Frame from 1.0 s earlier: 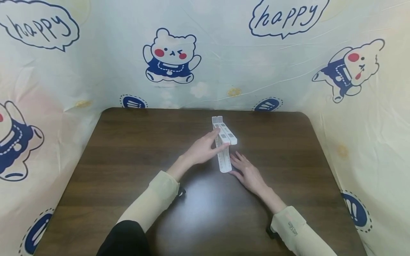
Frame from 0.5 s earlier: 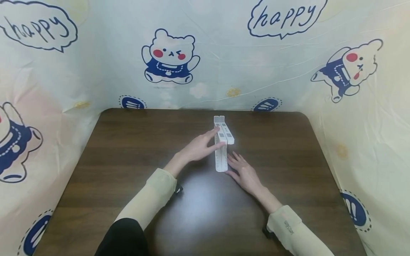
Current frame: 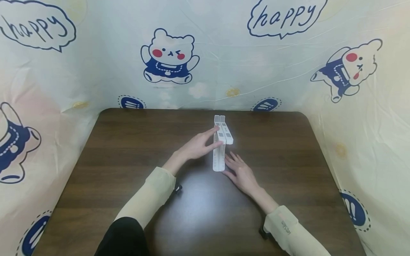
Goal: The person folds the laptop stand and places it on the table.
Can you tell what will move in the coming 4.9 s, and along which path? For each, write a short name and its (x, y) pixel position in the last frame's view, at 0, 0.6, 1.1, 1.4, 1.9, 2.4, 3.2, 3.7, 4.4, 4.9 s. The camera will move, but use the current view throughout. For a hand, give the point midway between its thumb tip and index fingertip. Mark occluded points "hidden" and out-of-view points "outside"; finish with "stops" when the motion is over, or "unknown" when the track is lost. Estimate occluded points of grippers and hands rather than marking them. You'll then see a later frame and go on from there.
left hand: (215, 134) (212, 135) (206, 135) (202, 135) (203, 134) (210, 134) (210, 133) (211, 128) (210, 121) (211, 119)
right hand: (217, 165) (218, 164) (233, 147) (232, 144) (225, 140) (222, 138) (222, 133) (222, 128) (222, 125) (220, 123)

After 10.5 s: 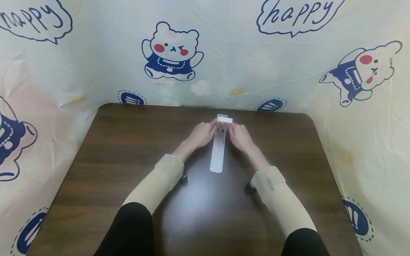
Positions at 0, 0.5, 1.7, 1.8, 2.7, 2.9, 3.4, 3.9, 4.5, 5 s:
left hand: (213, 121) (213, 122) (212, 126) (212, 126) (213, 131) (212, 132) (212, 131) (212, 135) (213, 142) (216, 142)
right hand: (220, 125) (218, 126) (219, 127) (220, 127) (220, 130) (221, 131) (221, 131) (222, 134) (224, 141) (224, 141)

